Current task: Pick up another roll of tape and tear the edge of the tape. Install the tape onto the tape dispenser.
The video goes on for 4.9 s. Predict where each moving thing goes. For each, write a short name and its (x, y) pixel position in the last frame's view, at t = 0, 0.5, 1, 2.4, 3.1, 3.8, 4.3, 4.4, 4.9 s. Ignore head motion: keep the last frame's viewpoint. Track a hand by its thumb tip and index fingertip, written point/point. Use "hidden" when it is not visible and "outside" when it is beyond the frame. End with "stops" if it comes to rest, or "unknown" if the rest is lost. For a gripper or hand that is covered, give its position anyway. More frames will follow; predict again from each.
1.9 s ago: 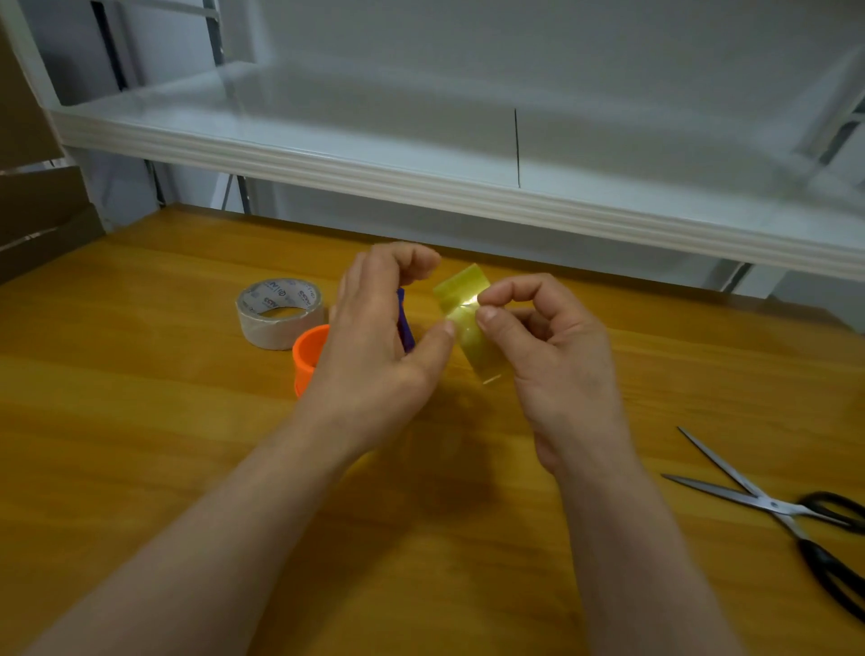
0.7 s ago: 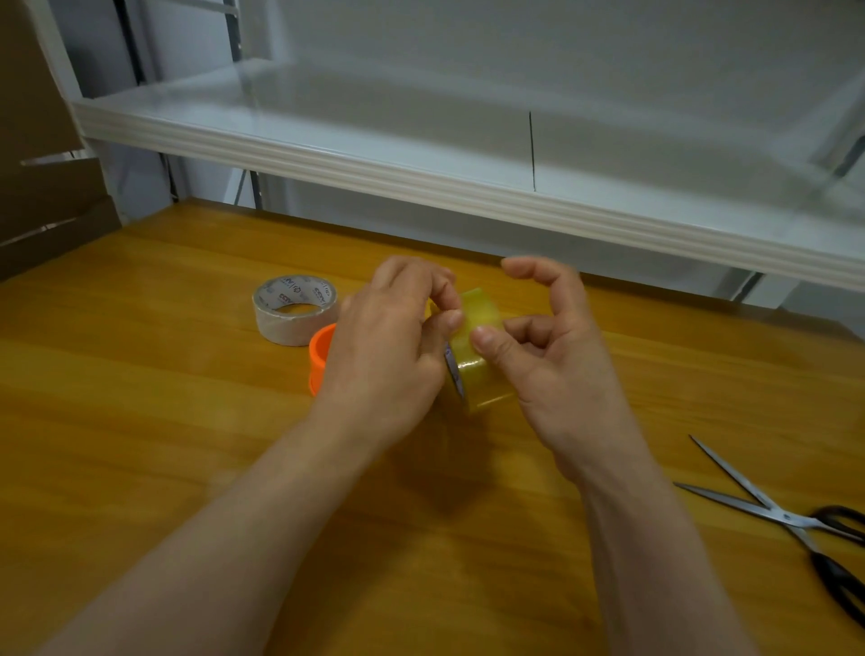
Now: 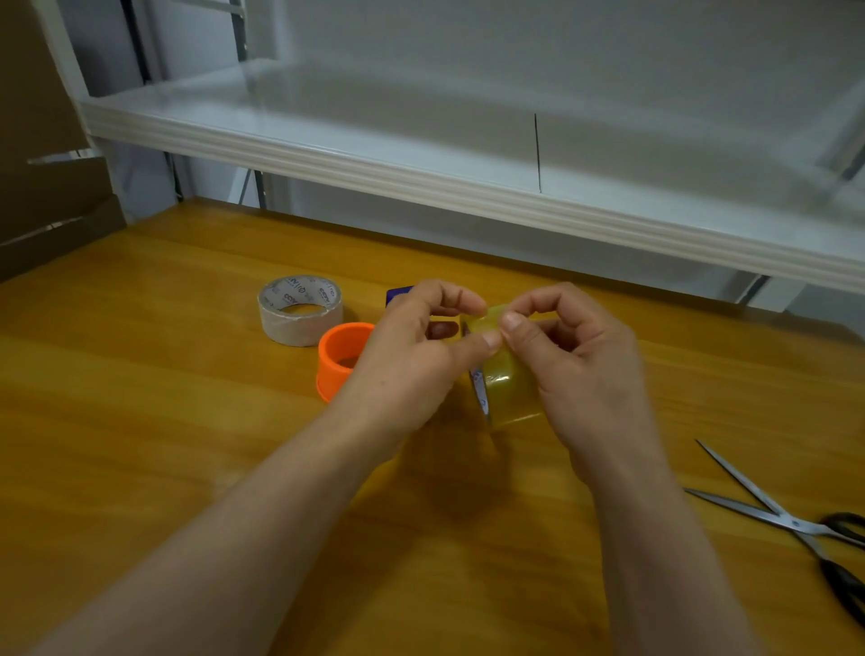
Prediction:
yellowish clear tape roll: (504, 371) (442, 319) (322, 273) (360, 311) (367, 308) (323, 247) (396, 332) (396, 337) (434, 358)
orange and blue tape dispenser: (351, 357) (351, 357) (351, 357) (476, 320) (383, 243) (275, 310) (350, 424) (355, 430) (389, 447)
left hand: (505, 334)/(489, 308) (410, 268)/(414, 268) (280, 209)/(288, 204) (330, 256)/(331, 245) (343, 238)/(360, 249) (322, 225)/(337, 242) (398, 256)/(395, 253) (403, 262)/(396, 261) (442, 288)/(438, 290)
right hand: (505, 313)/(504, 320) (546, 266)/(571, 220) (422, 291)/(440, 318) (478, 313)/(515, 278) (372, 333)/(446, 233) (338, 369)/(385, 273) (417, 288)/(413, 257) (415, 290)/(412, 249) (443, 301)/(436, 291)

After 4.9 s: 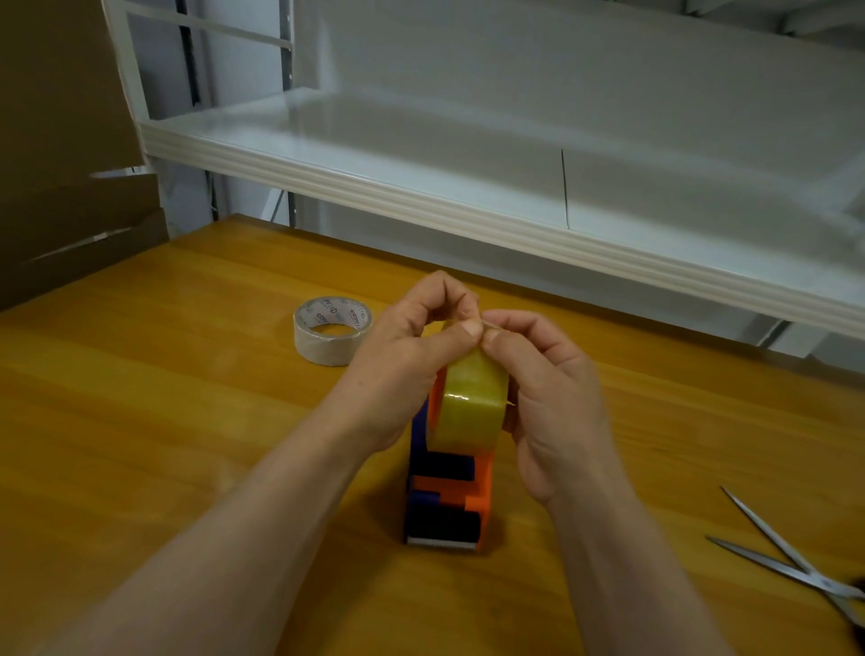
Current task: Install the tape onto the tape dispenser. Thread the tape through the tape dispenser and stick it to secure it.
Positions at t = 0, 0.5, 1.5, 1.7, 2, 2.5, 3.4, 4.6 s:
yellowish clear tape roll: (469, 390) (533, 379) (557, 383) (563, 373) (573, 368) (575, 340) hidden (537, 306)
orange and blue tape dispenser: (450, 484) (504, 463) (554, 462) (560, 446) (562, 432) (571, 388) (570, 373) (565, 353)
left hand: (480, 323)/(478, 325) (431, 455)/(506, 388) unknown
right hand: (479, 334)/(475, 326) (558, 324)/(554, 319) (573, 319)/(572, 318) (594, 312)/(590, 315) (643, 295)/(626, 300) (644, 278)/(636, 274) (595, 300)/(605, 289) (577, 294)/(589, 283)

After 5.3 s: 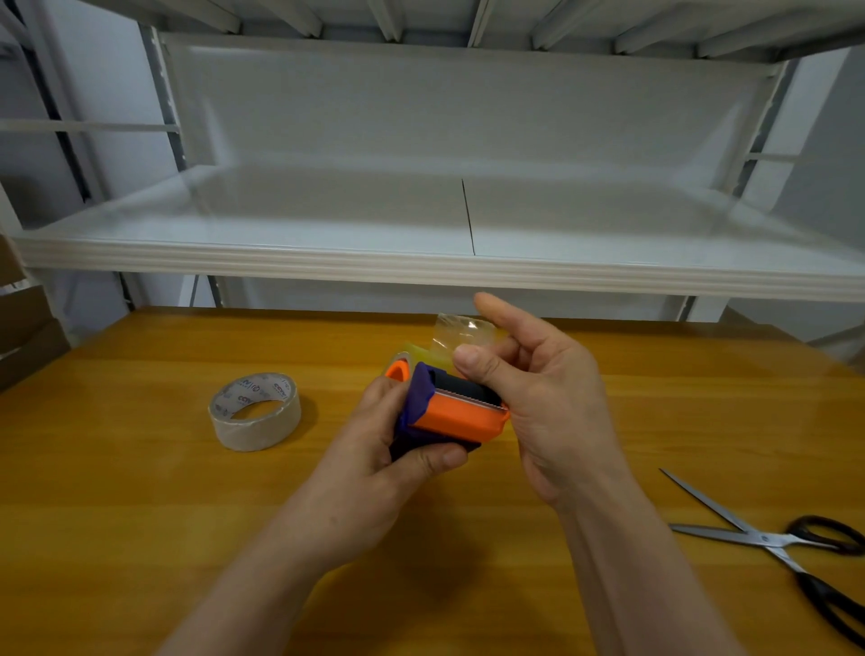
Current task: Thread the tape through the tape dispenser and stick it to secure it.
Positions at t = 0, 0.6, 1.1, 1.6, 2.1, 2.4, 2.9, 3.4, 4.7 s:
yellowish clear tape roll: (424, 360) (420, 357) (419, 351) (417, 352) (425, 349) (433, 352) (438, 354) (441, 355) (408, 346)
left hand: (470, 454)/(474, 397) (467, 449)/(474, 396) (470, 449)/(476, 392) (470, 451)/(478, 394) (458, 451)/(465, 384) (464, 455)/(466, 389) (460, 452)/(461, 403) (459, 458)/(461, 408) (460, 450)/(456, 415)
right hand: (454, 352)/(476, 286) (468, 343)/(466, 326) (478, 332)/(474, 326) (485, 334)/(477, 323) (485, 342)/(473, 329) (489, 352)/(477, 347) (496, 358)/(480, 356) (505, 359)/(482, 353) (475, 396)/(454, 377)

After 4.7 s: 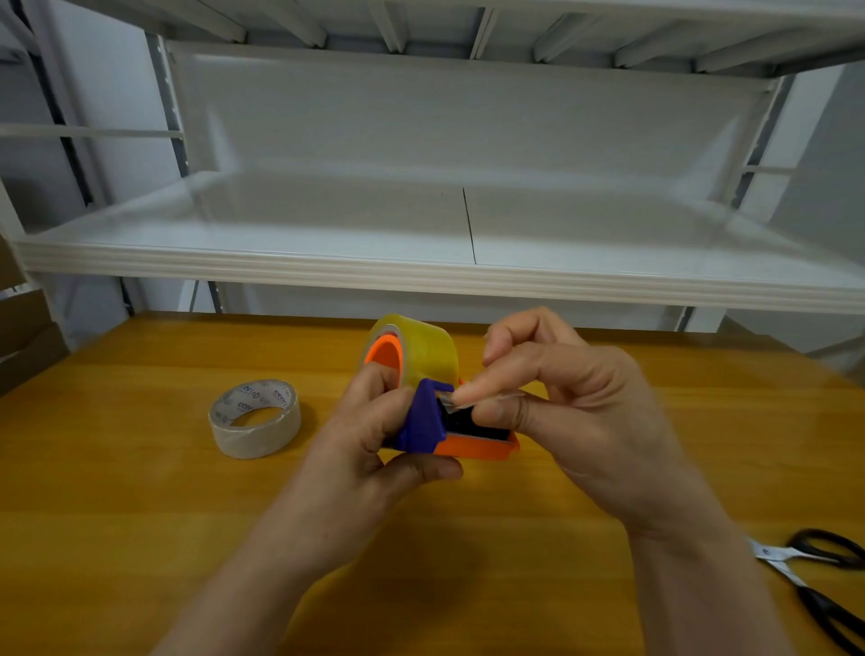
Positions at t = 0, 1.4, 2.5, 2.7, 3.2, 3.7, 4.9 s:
yellowish clear tape roll: (411, 356) (322, 318) (352, 315) (357, 320) (377, 334) (377, 335) hidden
orange and blue tape dispenser: (439, 421) (393, 392) (406, 386) (405, 389) (410, 387) (410, 385) (397, 397)
left hand: (462, 461)/(459, 426) (385, 411)/(387, 374) (409, 418)/(401, 381) (418, 414)/(413, 371) (442, 423)/(439, 377) (443, 423)/(432, 367) (434, 397)/(353, 301)
right hand: (480, 408)/(458, 388) (436, 399)/(410, 360) (468, 396)/(444, 359) (450, 387)/(441, 347) (462, 363)/(458, 293) (464, 363)/(452, 344) (412, 384)/(404, 302)

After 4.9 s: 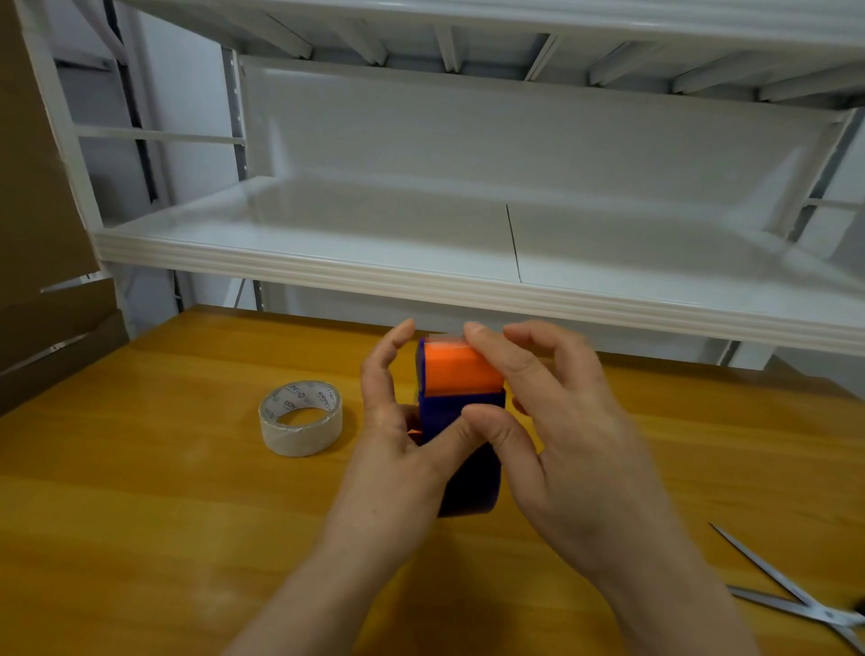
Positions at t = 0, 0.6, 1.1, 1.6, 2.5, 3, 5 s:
orange and blue tape dispenser: (459, 413) (456, 425) (469, 420) (459, 447) (460, 416) (457, 409) (479, 383)
left hand: (497, 416)/(422, 314) (493, 417)/(424, 340) (486, 395)/(443, 372) (421, 386)/(402, 409) (390, 374)/(386, 385) (396, 383)/(390, 382) (407, 359)/(413, 362)
right hand: (478, 401)/(471, 320) (409, 529)/(458, 323) (445, 496)/(471, 314) (449, 533)/(424, 361) (445, 479)/(454, 357) (451, 476)/(454, 368) (468, 466)/(468, 347)

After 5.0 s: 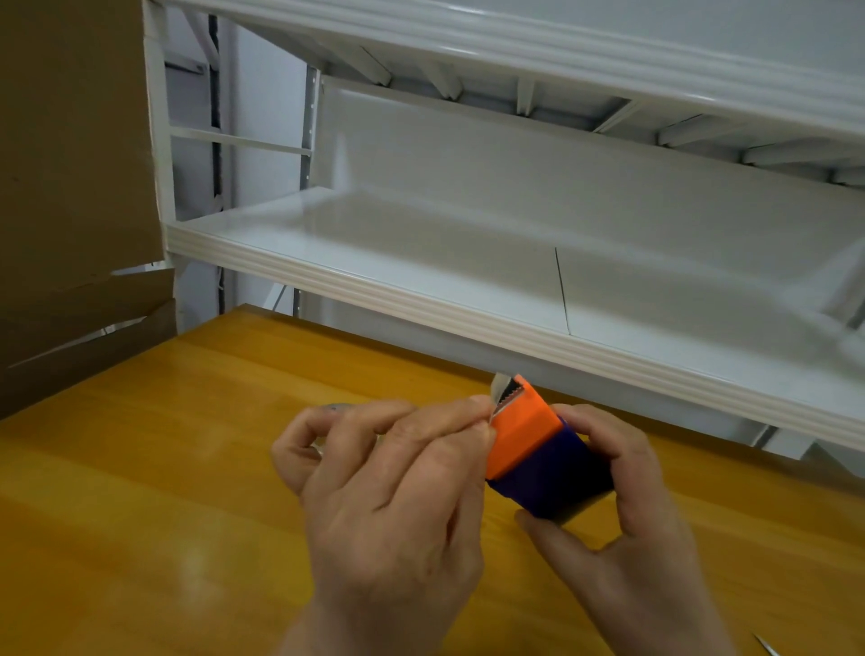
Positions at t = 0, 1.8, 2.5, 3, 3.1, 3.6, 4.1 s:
yellowish clear tape roll: (581, 509) (493, 397) (521, 475) (550, 556) (552, 561) (560, 576) (541, 591)
orange and blue tape dispenser: (543, 454) (528, 464) (512, 480) (508, 479) (508, 485) (512, 504) (487, 525)
left hand: (486, 428)/(494, 434) (487, 429)/(495, 408) (420, 392)/(424, 410) (404, 416)/(410, 438) (409, 431)/(412, 454) (422, 462)/(421, 471) (424, 492)/(421, 504)
right hand: (514, 535)/(545, 422) (515, 545)/(537, 423) (516, 569)/(508, 398) (533, 554)/(508, 445) (531, 551)/(502, 451) (510, 544)/(504, 476) (479, 544)/(477, 488)

